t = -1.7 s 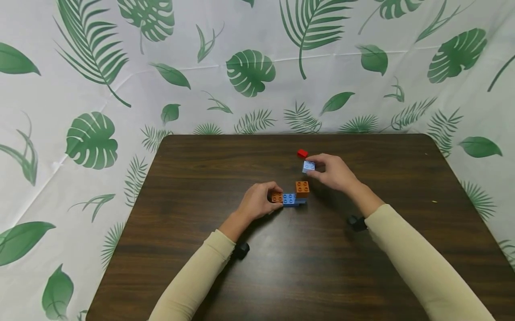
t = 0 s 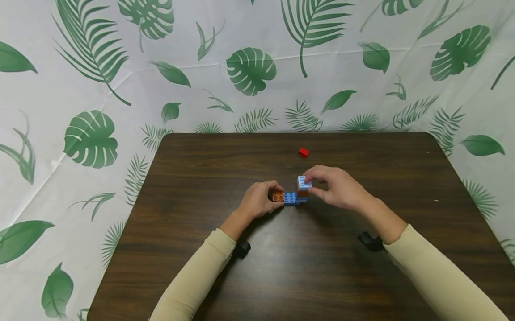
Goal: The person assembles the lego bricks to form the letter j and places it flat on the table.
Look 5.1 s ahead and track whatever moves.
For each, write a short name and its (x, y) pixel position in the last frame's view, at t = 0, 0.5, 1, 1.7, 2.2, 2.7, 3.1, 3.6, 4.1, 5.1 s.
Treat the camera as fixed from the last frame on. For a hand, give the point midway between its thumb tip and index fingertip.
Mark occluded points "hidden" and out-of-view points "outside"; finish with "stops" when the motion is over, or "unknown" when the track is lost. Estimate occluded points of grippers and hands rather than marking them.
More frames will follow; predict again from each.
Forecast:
light blue square lego brick: (305, 182) (304, 182) (304, 183) (305, 183) (304, 183) (303, 178) (304, 166) (302, 163) stops
left hand: (286, 198) (286, 198) (286, 198) (286, 198) (286, 197) (283, 196) (283, 190) (286, 185) stops
right hand: (309, 188) (308, 188) (308, 189) (308, 189) (308, 189) (306, 188) (308, 180) (308, 175) (308, 174) (304, 155)

